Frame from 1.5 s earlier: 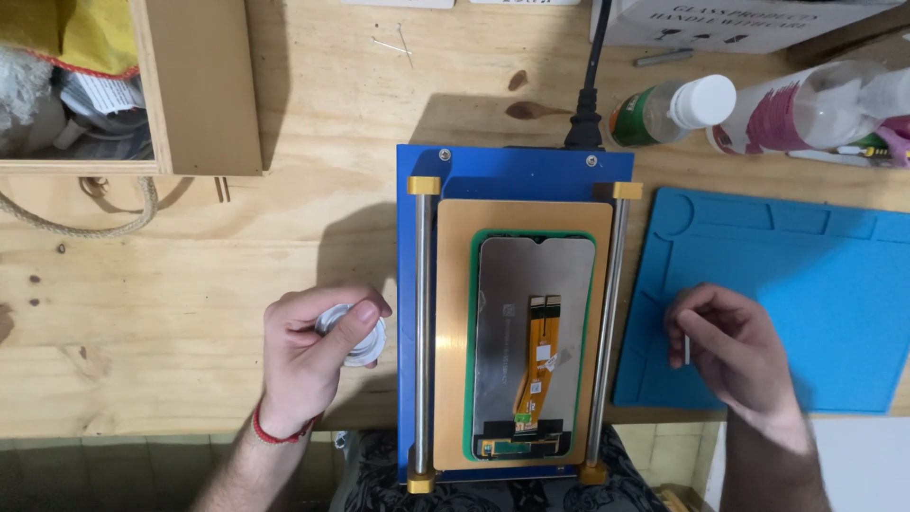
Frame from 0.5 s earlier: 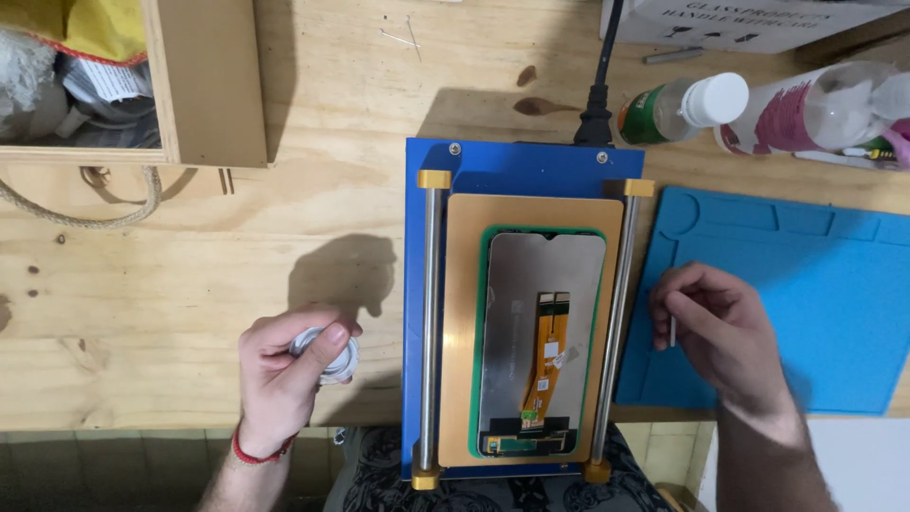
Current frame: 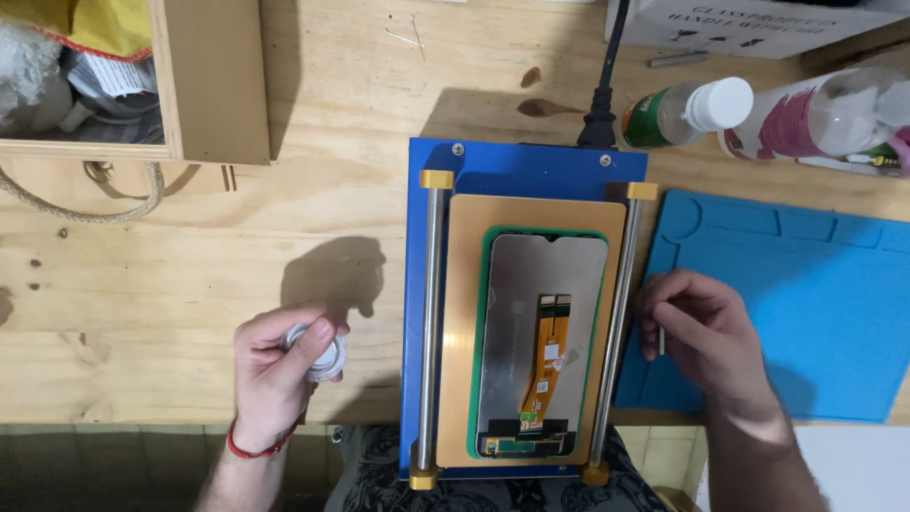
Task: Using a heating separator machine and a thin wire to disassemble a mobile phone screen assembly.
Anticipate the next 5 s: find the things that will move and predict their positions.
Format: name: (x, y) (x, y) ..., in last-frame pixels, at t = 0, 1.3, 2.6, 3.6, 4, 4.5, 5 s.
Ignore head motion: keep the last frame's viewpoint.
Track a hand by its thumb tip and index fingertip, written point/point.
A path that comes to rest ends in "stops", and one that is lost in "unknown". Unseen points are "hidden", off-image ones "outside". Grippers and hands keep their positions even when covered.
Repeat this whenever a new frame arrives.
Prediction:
white spool of cutting wire: (316, 351) (358, 333) (349, 347) (299, 371) (301, 358) (329, 344) (357, 341)
small metal rod (wire handle): (661, 337) (691, 353) (684, 339) (663, 330) (653, 328) (659, 333) (675, 341)
left hand: (324, 330)/(330, 319) (378, 308)/(390, 317) (364, 317)/(378, 325) (305, 341)/(325, 347) (309, 326)/(331, 334) (343, 314)/(362, 322) (372, 311)/(389, 323)
right hand: (659, 309)/(650, 315) (691, 325)/(678, 331) (681, 307)/(671, 314) (656, 298)/(647, 304) (649, 299)/(638, 302) (658, 302)/(645, 307) (674, 306)/(664, 316)

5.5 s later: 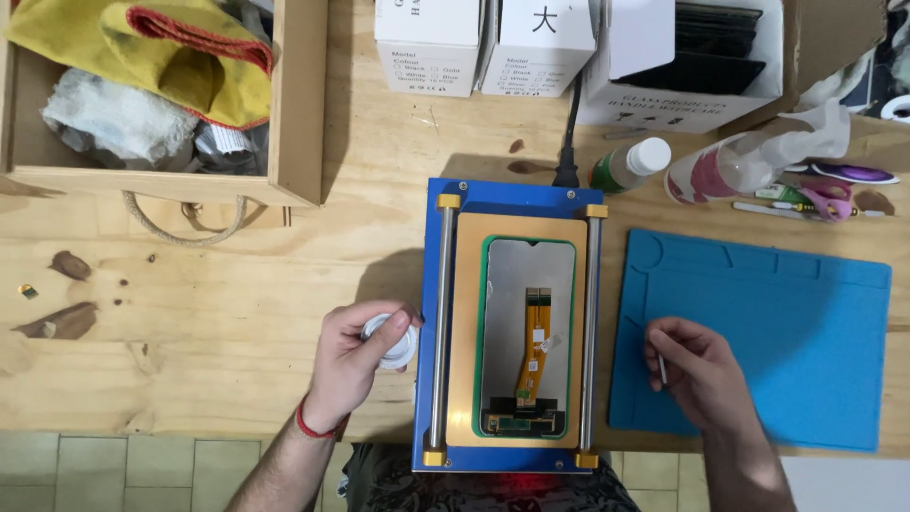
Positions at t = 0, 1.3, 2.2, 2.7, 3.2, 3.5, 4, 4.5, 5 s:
white spool of cutting wire: (390, 341) (345, 361) (328, 364) (356, 338) (374, 336) (385, 339) (391, 340) (383, 348) (367, 362)
small metal rod (wire handle): (661, 367) (645, 350) (623, 348) (638, 356) (659, 370) (668, 375) (671, 376) (666, 368) (653, 363)
left hand: (404, 318)/(419, 326) (357, 337)/(371, 345) (334, 338)/(348, 344) (369, 332)/(361, 317) (386, 318)/(397, 314) (399, 313)/(412, 319) (404, 314)/(416, 322) (397, 321)/(408, 332) (380, 336)/(391, 344)
right hand: (654, 335)/(646, 339) (638, 321)/(629, 330) (617, 323)/(608, 329) (634, 332)/(623, 335) (655, 341)/(644, 349) (664, 348)/(656, 355) (668, 350)/(657, 357) (664, 341)/(654, 351) (649, 336)/(640, 342)

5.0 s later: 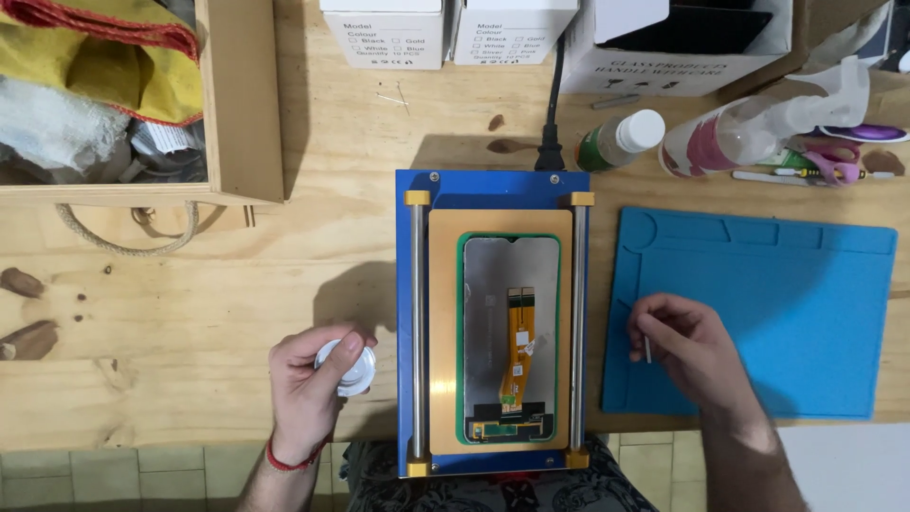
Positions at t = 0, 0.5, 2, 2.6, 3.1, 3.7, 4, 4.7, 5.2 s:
white spool of cutting wire: (346, 368) (329, 378) (326, 366) (331, 358) (355, 348) (363, 354) (359, 360) (348, 376) (332, 385)
small metal rod (wire handle): (647, 347) (640, 338) (635, 359) (650, 366) (669, 373) (658, 361) (656, 357) (648, 349) (638, 346)
left hand: (357, 340)/(370, 346) (340, 351)/(353, 354) (331, 341)/(344, 342) (336, 332)/(348, 337) (365, 322)/(376, 328) (375, 327)/(388, 331) (372, 332)/(385, 339) (360, 348)/(372, 352) (341, 355)/(355, 363)
right hand: (643, 319)/(633, 325) (636, 310)/(627, 317) (625, 330)/(620, 342) (640, 335)/(637, 349) (660, 342)/(654, 357) (657, 331)/(648, 339) (656, 326)/(646, 336) (645, 320)/(638, 329) (633, 318)/(624, 326)

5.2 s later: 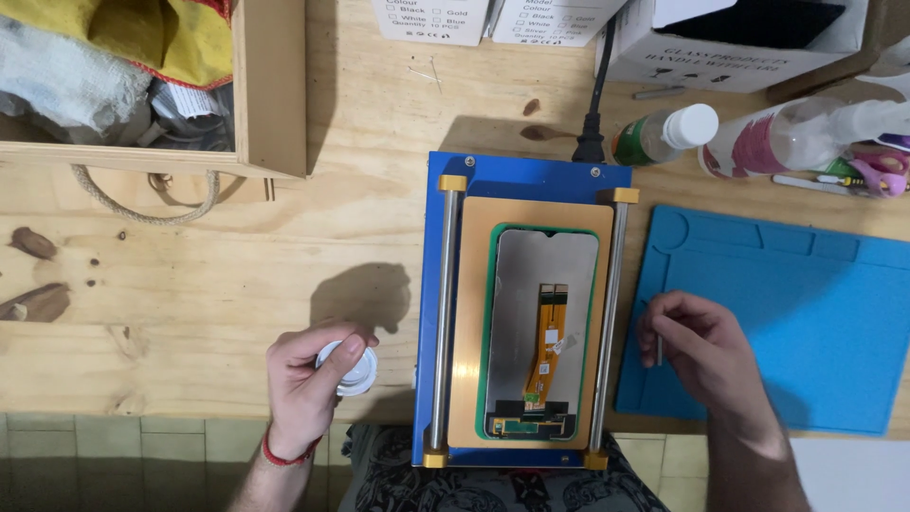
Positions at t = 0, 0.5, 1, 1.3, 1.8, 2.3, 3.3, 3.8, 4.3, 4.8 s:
white spool of cutting wire: (347, 368) (329, 376) (322, 371) (323, 364) (341, 357) (364, 350) (378, 354) (369, 369) (367, 358) (374, 345)
small metal rod (wire handle): (660, 348) (648, 351) (645, 357) (643, 361) (652, 369) (669, 373) (680, 371) (676, 360) (670, 350) (669, 353)
left hand: (358, 338)/(371, 347) (339, 349)/(352, 354) (334, 340)/(347, 351) (334, 334)/(349, 344) (356, 326)/(370, 339) (382, 322)/(392, 335) (396, 328)/(408, 337) (394, 352)/(397, 355) (393, 358)/(394, 342) (378, 333)/(373, 324)
right hand: (658, 320)/(647, 328) (645, 325)/(637, 328) (643, 331)/(632, 335) (641, 332)/(633, 337) (648, 338)/(639, 346) (664, 340)/(657, 352) (678, 339)/(668, 347) (674, 327)/(664, 336) (667, 315)/(657, 324) (665, 316)/(656, 326)

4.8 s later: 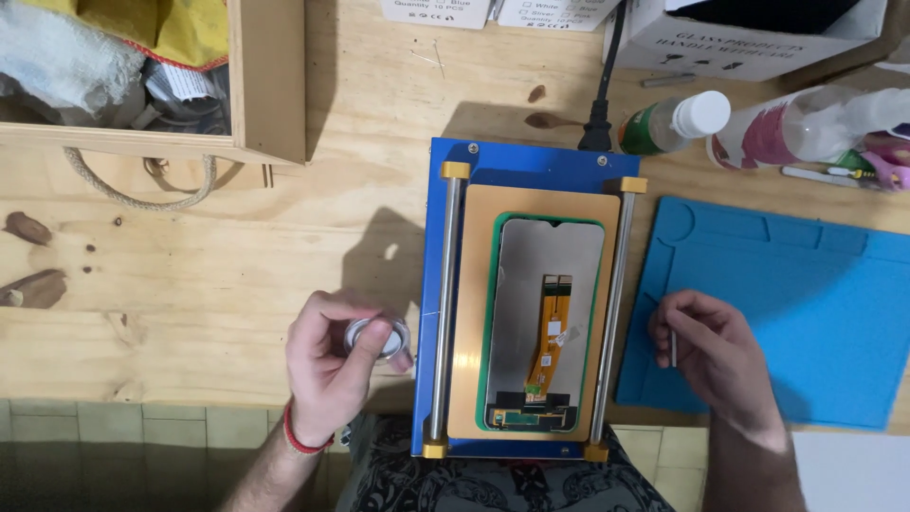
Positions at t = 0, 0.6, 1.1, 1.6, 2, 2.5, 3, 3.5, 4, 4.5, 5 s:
white spool of cutting wire: (377, 338) (373, 342) (349, 352) (314, 362) (307, 359) (317, 349) (340, 344) (371, 340) (373, 346) (353, 357) (332, 368)
small metal rod (wire handle): (674, 348) (679, 346) (665, 347) (643, 353) (643, 354) (650, 362) (661, 374) (677, 379) (679, 365) (669, 359) (658, 356)
left hand: (381, 326)/(376, 317) (384, 323)/(390, 316) (358, 326)/(368, 326) (316, 338)/(328, 335) (308, 335)/(317, 332) (319, 325)/(331, 323) (348, 321)/(357, 321) (386, 317)/(392, 315) (385, 322)/(395, 324) (363, 330)/(375, 334) (339, 344)/(351, 344)
right hand: (671, 311)/(661, 321) (679, 311)/(669, 321) (666, 316)/(658, 324) (643, 327)/(630, 327) (641, 324)/(631, 328) (644, 329)/(635, 341) (657, 342)/(647, 352) (674, 349)/(663, 358) (678, 333)/(670, 344) (670, 328)/(660, 335) (656, 326)/(644, 330)

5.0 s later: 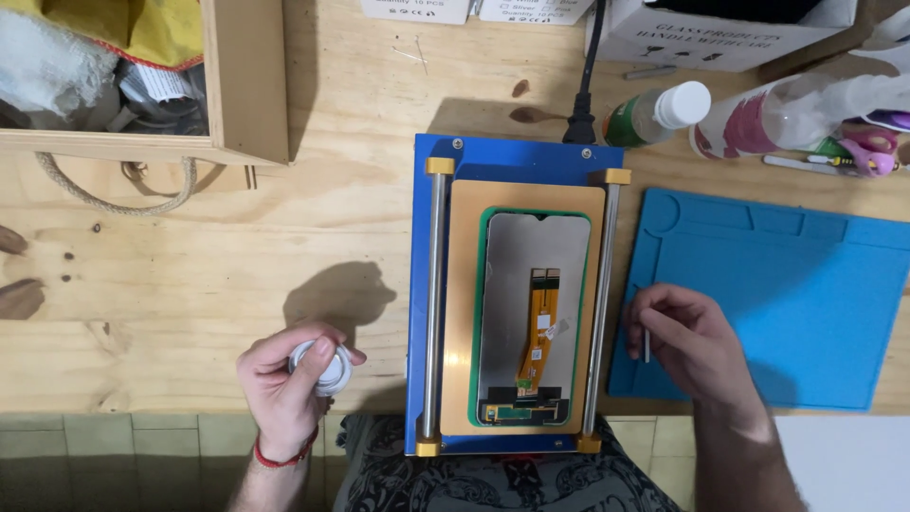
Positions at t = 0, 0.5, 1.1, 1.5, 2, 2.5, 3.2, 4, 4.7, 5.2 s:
white spool of cutting wire: (321, 367) (296, 380) (292, 373) (305, 365) (334, 357) (367, 346) (366, 354) (331, 374) (300, 384) (326, 362)
small metal rod (wire handle): (647, 344) (630, 347) (626, 348) (635, 352) (651, 360) (664, 370) (670, 357) (652, 338) (629, 337) (635, 354)
left hand: (327, 342)/(340, 342) (303, 355)/(316, 355) (293, 347)/(308, 346) (308, 339)/(322, 338) (340, 333)/(354, 334) (380, 324)/(391, 321) (383, 326)/(392, 331) (339, 351)/(353, 350) (307, 359)/(319, 358) (334, 340)/(347, 336)
right hand: (645, 314)/(633, 319) (629, 319)/(618, 323) (623, 318)/(614, 324) (631, 323)/(621, 329) (647, 324)/(640, 336) (663, 337)/(649, 342) (674, 327)/(663, 337) (655, 310)/(645, 319) (633, 314)/(621, 317) (633, 325)/(622, 328)

